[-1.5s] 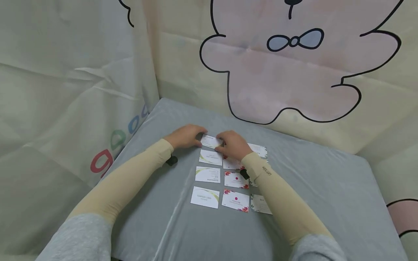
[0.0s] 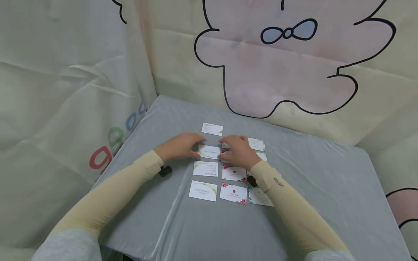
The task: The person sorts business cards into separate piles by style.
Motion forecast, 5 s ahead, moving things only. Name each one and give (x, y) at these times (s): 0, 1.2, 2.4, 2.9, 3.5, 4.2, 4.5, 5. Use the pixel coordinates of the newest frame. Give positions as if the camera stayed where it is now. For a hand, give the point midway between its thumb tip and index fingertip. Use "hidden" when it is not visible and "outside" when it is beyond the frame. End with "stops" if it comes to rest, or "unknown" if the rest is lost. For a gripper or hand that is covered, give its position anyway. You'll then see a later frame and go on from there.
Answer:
white business card with yellow stripes: (209, 152) (212, 130) (212, 129) (211, 129) (211, 129) (211, 129) (211, 129) hidden
white business card with yellow stripes: (206, 169) (206, 169) (206, 169) (206, 169) (206, 168) (208, 159) (209, 144) (211, 128)
left hand: (205, 149) (208, 129) (209, 126) (204, 149) (201, 168) (203, 158) (205, 143) (208, 126)
right hand: (221, 150) (220, 131) (220, 129) (222, 152) (218, 171) (219, 161) (219, 145) (220, 128)

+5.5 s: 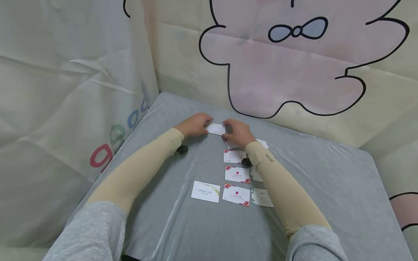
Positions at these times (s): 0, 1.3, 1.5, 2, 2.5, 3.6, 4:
white business card with yellow stripes: (206, 191) (206, 191) (207, 192) (208, 187) (210, 170) (216, 129) (214, 130)
left hand: (213, 125) (205, 183) (204, 192) (203, 187) (206, 169) (213, 127) (212, 127)
right hand: (225, 129) (218, 189) (218, 193) (219, 191) (221, 173) (224, 130) (221, 130)

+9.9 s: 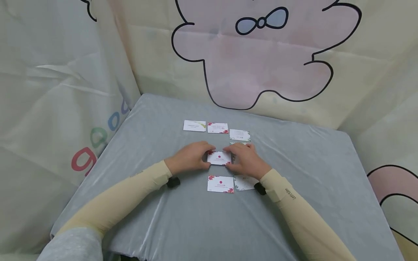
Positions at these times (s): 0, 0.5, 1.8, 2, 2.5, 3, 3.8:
business card with red flowers: (219, 157) (218, 132) (217, 128) stops
left hand: (215, 156) (213, 132) (211, 128) (211, 145) (214, 183) stops
right hand: (228, 157) (226, 132) (227, 128) (230, 139) (232, 182) stops

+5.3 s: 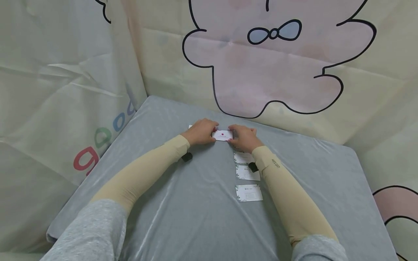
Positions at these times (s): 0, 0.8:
left hand: (220, 132) (239, 140)
right hand: (231, 135) (251, 141)

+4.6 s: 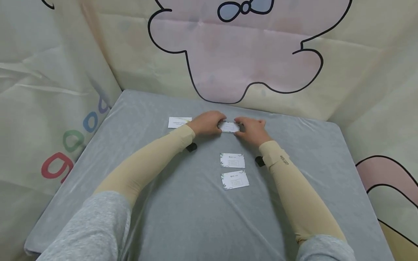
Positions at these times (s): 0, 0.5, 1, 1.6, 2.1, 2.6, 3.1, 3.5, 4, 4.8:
business card with green leaves: (233, 160) (233, 160) (233, 159) (233, 159) (234, 159) (233, 159) (231, 142) (230, 127) stops
left hand: (226, 124) (226, 129) (229, 160) (227, 160) (227, 163) (231, 159) (228, 141) (227, 124) (226, 123) (226, 134)
right hand: (238, 126) (242, 129) (248, 158) (245, 159) (245, 160) (245, 160) (242, 144) (240, 128) (239, 128) (245, 143)

